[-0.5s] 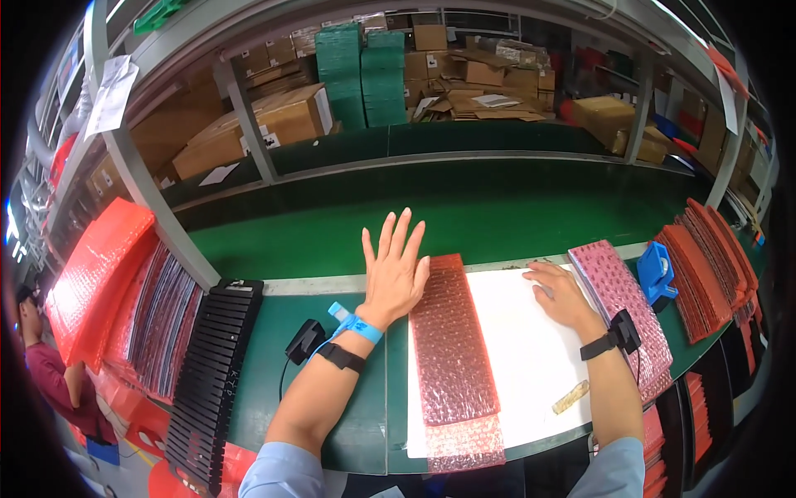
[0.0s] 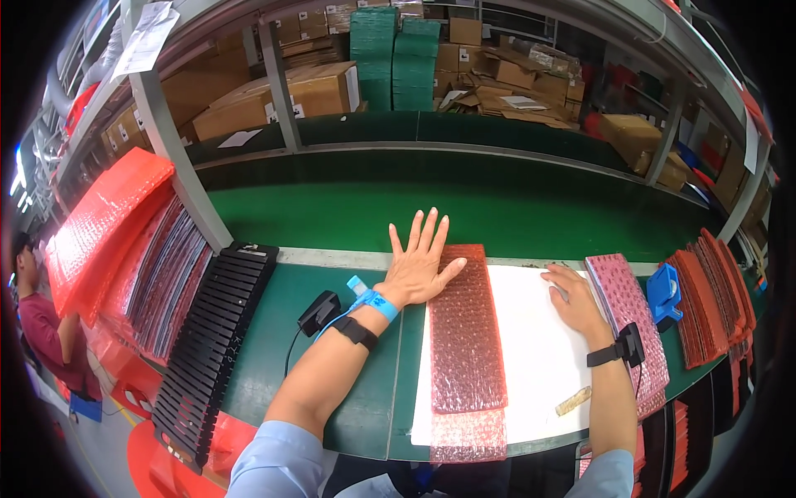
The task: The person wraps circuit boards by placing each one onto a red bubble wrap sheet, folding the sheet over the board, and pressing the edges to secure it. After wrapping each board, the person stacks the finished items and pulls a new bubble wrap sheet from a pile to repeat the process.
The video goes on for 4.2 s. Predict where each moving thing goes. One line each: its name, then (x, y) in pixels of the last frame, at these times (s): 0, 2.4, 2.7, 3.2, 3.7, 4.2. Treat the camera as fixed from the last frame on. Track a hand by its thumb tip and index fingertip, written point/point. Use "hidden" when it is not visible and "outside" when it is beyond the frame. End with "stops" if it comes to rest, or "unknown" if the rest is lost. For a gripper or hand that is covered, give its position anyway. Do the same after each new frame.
left hand: (463, 263)/(442, 219) (455, 255)/(446, 227) (440, 260)/(452, 257) (443, 269)/(459, 260) (473, 295)/(470, 252) unknown

